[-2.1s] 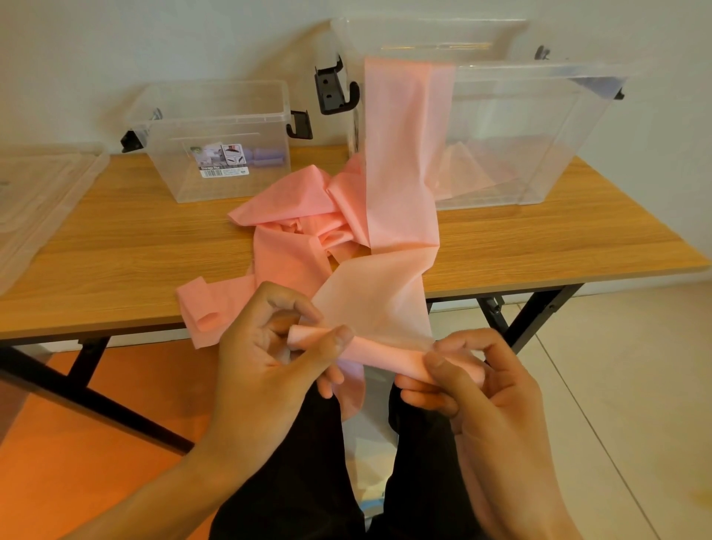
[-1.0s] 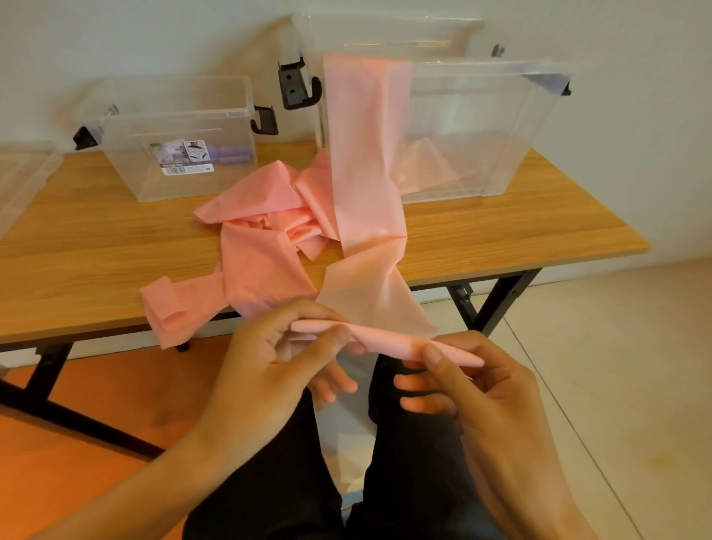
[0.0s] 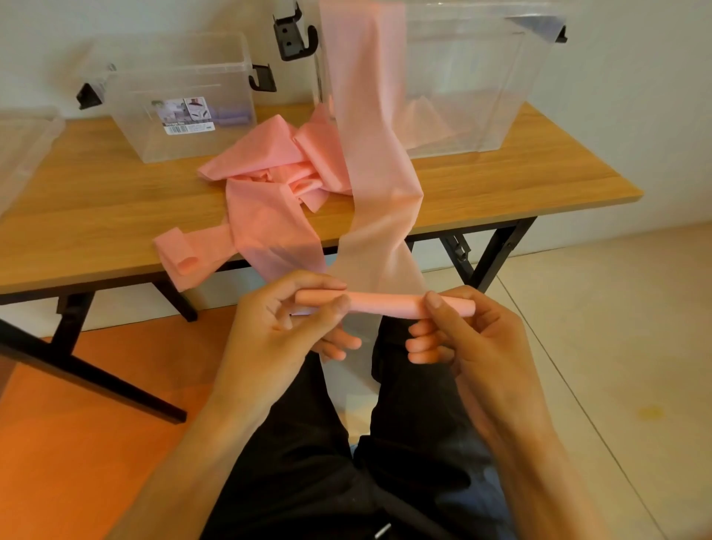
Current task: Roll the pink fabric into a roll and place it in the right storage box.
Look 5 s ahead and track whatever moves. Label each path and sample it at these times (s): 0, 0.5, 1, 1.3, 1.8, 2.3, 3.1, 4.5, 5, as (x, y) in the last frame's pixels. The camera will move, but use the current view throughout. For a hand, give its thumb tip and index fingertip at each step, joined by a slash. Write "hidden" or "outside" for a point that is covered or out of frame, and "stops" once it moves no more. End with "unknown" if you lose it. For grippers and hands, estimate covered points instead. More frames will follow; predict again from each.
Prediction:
left hand: (343, 304)/(347, 290) (349, 298)/(337, 317) (359, 305)/(361, 307) (375, 310)/(365, 302) (353, 300)/(355, 296) (359, 296)/(336, 298) (367, 304)/(353, 289) (366, 312)/(367, 297) (366, 299)/(367, 293)
right hand: (435, 300)/(418, 300) (430, 294)/(419, 288) (433, 301)/(417, 301) (436, 295)/(418, 301) (444, 289)/(425, 307) (426, 298)/(415, 290) (427, 301)/(415, 306) (430, 298)/(424, 312) (434, 297)/(427, 288)

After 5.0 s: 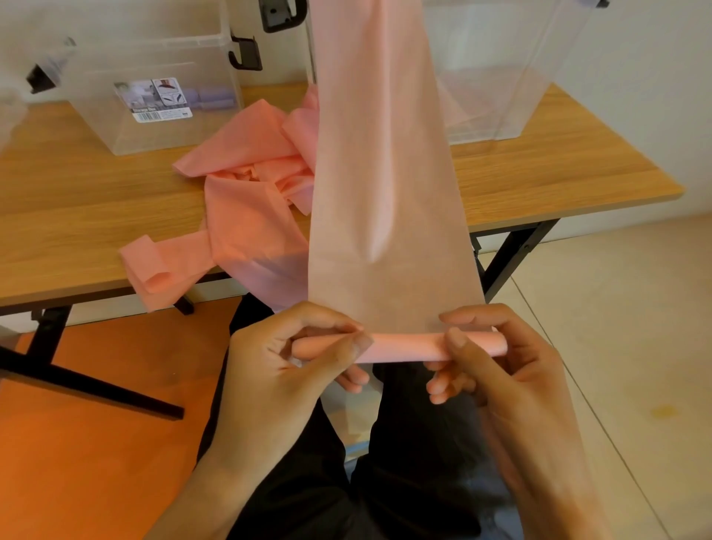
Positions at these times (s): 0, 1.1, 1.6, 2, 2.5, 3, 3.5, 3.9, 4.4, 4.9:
pale pink fabric strip with rolled end: (399, 345) (395, 319) (404, 283) (395, 279) (404, 269) (402, 256) (387, 247) (394, 235) (393, 227) (392, 220)
left hand: (362, 340)/(363, 332) (370, 317)/(368, 304) (370, 296)/(369, 273) (368, 269)/(368, 266) (375, 280)/(376, 260) (370, 265)/(368, 248) (364, 263)/(361, 237) (361, 243)/(363, 239) (364, 221)/(363, 207) (368, 225)/(364, 199)
right hand: (447, 342)/(438, 325) (448, 319)/(437, 302) (465, 275)/(444, 280) (454, 263)/(442, 261) (456, 266)/(443, 259) (448, 249)/(438, 247) (433, 239)/(429, 233) (442, 233)/(436, 220) (439, 218)/(432, 214) (429, 212)/(429, 205)

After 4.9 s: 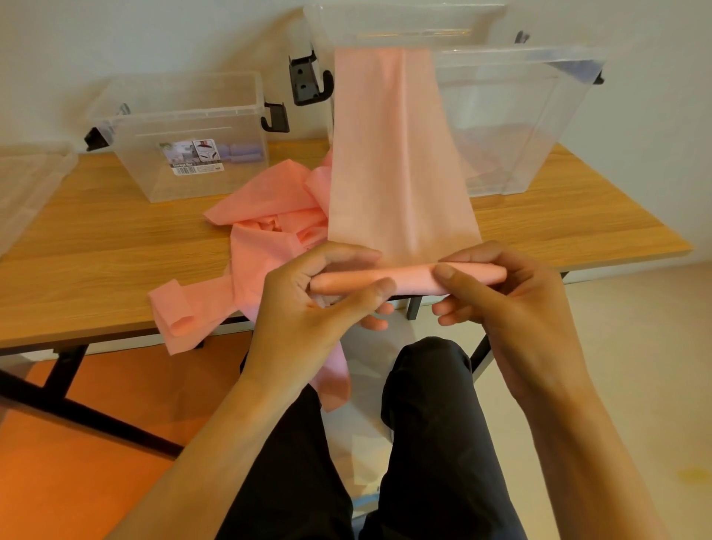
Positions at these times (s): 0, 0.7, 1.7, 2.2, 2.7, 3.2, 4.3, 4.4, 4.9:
pale pink fabric strip with rolled end: (408, 278) (411, 271) (402, 268) (407, 267) (404, 264) (402, 261) (399, 261) (402, 263) (395, 264)
left hand: (386, 284)/(383, 258) (385, 283)/(387, 255) (378, 281)/(377, 248) (376, 269)/(374, 251) (381, 268)/(379, 254) (371, 260)/(373, 247) (370, 269)/(363, 240) stops
right hand: (444, 272)/(443, 264) (448, 268)/(447, 261) (443, 259)/(436, 262) (451, 251)/(438, 249) (442, 259)/(433, 248) (444, 260)/(432, 250) (443, 266)/(438, 246) (446, 258)/(439, 251) (429, 271)/(426, 240)

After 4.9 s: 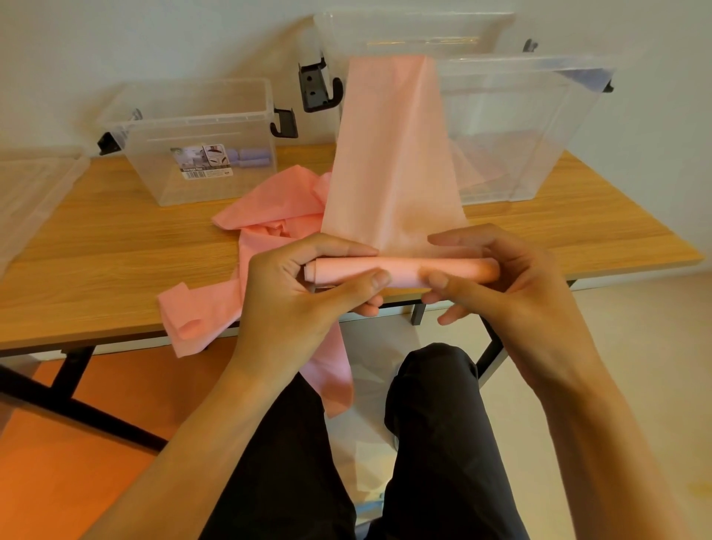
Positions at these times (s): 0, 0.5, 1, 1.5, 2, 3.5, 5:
pale pink fabric strip with rolled end: (403, 271) (416, 264) (411, 264) (411, 268) (411, 269) (426, 262) (432, 282)
left hand: (382, 277)/(376, 248) (383, 277)/(377, 245) (378, 271)/(372, 256) (380, 274)/(377, 266) (378, 279)/(377, 262) (375, 280)/(375, 249) (391, 307)/(382, 263)
right hand: (438, 278)/(434, 247) (463, 252)/(446, 252) (451, 266)/(443, 253) (452, 267)/(445, 256) (451, 273)/(446, 254) (478, 250)/(462, 259) (480, 291)/(471, 270)

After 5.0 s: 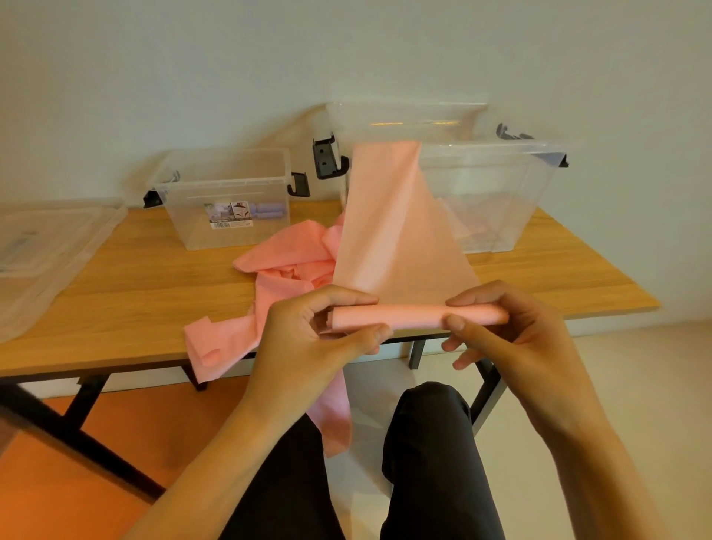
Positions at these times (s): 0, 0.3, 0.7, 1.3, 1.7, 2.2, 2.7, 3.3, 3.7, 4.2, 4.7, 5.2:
pale pink fabric strip with rolled end: (417, 315) (418, 309) (418, 304) (412, 287) (413, 291) (426, 319) (418, 324) (415, 324) (414, 318) (415, 316) (417, 310) (415, 310)
left hand: (385, 334)/(378, 300) (375, 320)/(377, 301) (380, 323)/(381, 287) (372, 297)/(372, 276) (370, 298)/(376, 281) (374, 319)/(379, 292) (370, 332)/(371, 308) (369, 335)/(364, 308) (365, 333)/(364, 303) (373, 330)/(370, 306) (378, 331)/(372, 302) (375, 319)/(376, 298)
right hand: (455, 323)/(449, 307) (462, 310)/(451, 305) (459, 305)/(447, 299) (463, 285)/(448, 291) (456, 298)/(445, 286) (463, 330)/(458, 309) (457, 328)/(448, 323) (450, 322)/(449, 309) (452, 328)/(443, 306) (454, 313)/(445, 313) (451, 318)/(451, 297) (455, 309)/(448, 295)

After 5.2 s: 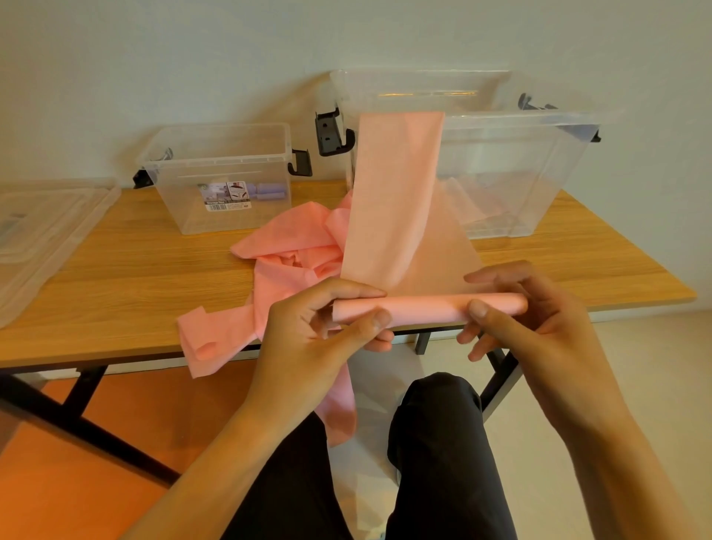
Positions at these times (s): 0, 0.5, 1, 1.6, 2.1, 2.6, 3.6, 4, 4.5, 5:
pale pink fabric strip with rolled end: (428, 307) (430, 305) (434, 299) (434, 302) (424, 311) (435, 313) (432, 305) (463, 44) outside outside
left hand: (384, 316)/(384, 293) (391, 323)/(386, 288) (374, 303)/(370, 270) (389, 316)/(389, 288) (393, 326)/(384, 306) (388, 319)/(386, 302) (383, 317)/(384, 296) (418, 51)/(416, 29) outside outside
right hand: (476, 306)/(467, 290) (471, 313)/(465, 290) (485, 305)/(478, 310) (483, 299)/(472, 288) (476, 300)/(459, 270) (474, 315)/(475, 297) (475, 317)/(473, 297) (525, 33)/(513, 42) outside outside

